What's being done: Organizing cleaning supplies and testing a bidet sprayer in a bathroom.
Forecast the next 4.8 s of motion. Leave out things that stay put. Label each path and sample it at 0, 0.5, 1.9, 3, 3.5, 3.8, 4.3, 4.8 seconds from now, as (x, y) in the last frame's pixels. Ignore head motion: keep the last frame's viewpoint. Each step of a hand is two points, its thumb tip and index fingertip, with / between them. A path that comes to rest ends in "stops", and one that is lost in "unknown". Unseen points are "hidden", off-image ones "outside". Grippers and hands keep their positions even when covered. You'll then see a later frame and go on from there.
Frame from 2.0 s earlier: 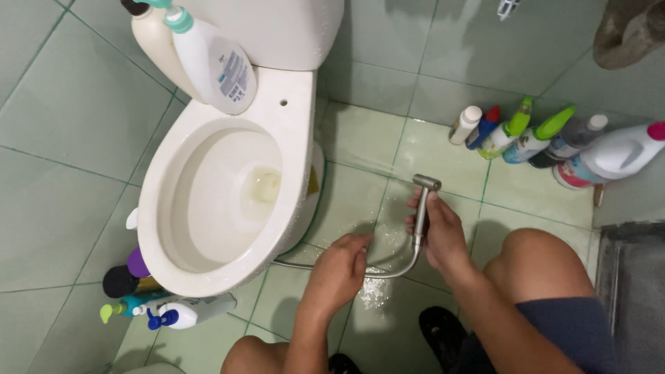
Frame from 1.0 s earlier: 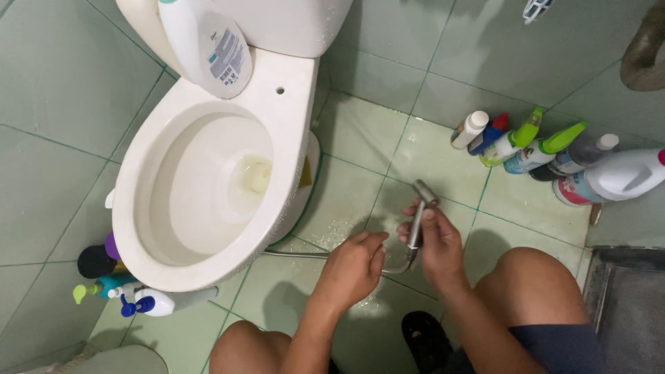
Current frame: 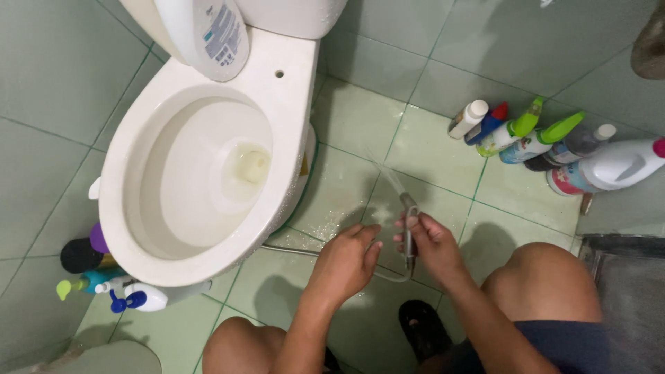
metal bidet sprayer with hose: (409, 223) (422, 226) (420, 208) (422, 192) (415, 192) (369, 228) (320, 260) (294, 248)
left hand: (380, 247)/(379, 230) (417, 251)/(413, 245) (418, 251)/(417, 226) (387, 246)/(382, 222) (374, 252)/(367, 233) (351, 266)/(346, 273) (344, 297)/(335, 295) (345, 318)/(335, 319)
right hand: (417, 219)/(404, 216) (422, 231)/(413, 229) (429, 207)/(414, 196) (433, 188)/(420, 179) (425, 182)/(415, 176) (373, 219)/(363, 217) (332, 249)/(324, 246) (293, 244)/(284, 240)

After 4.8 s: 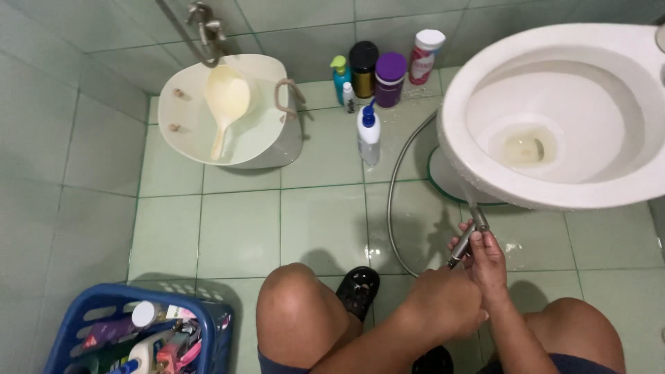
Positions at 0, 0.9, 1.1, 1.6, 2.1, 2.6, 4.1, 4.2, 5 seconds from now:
metal bidet sprayer with hose: (469, 235) (462, 226) (458, 227) (454, 236) (454, 219) (446, 234) (450, 250) (450, 251) (439, 259)
left hand: (479, 321)/(462, 309) (488, 321)/(470, 307) (485, 320)/(469, 306) (470, 309)/(460, 294) (469, 313)/(452, 301) (457, 304)/(440, 296) (461, 309)/(446, 304) stops
right hand: (477, 233)/(469, 221) (469, 225)/(462, 214) (465, 226)/(457, 214) (457, 240)/(448, 230) (461, 219)/(455, 207) (446, 246)/(438, 234) (451, 265)/(443, 249) (451, 264)/(444, 249) (443, 276)/(438, 256)

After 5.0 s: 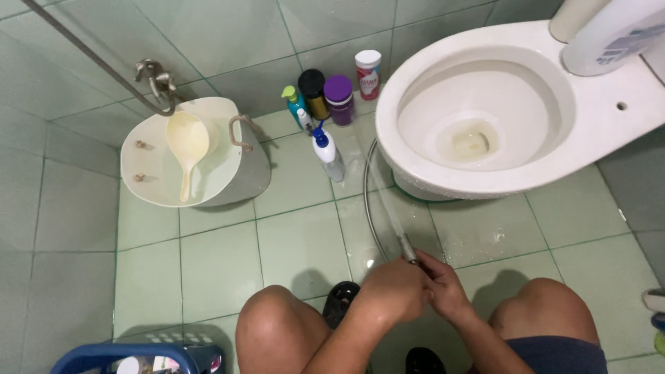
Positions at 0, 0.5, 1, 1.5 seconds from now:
metal bidet sprayer with hose: (409, 255) (401, 255) (386, 256) (424, 242)
left hand: (425, 296)/(414, 293) (413, 297)/(404, 298) (413, 299)/(404, 300) (429, 309)/(414, 303)
right hand: (415, 270)/(408, 252) (411, 274)/(407, 254) (401, 283)/(394, 259) (428, 238)/(414, 233)

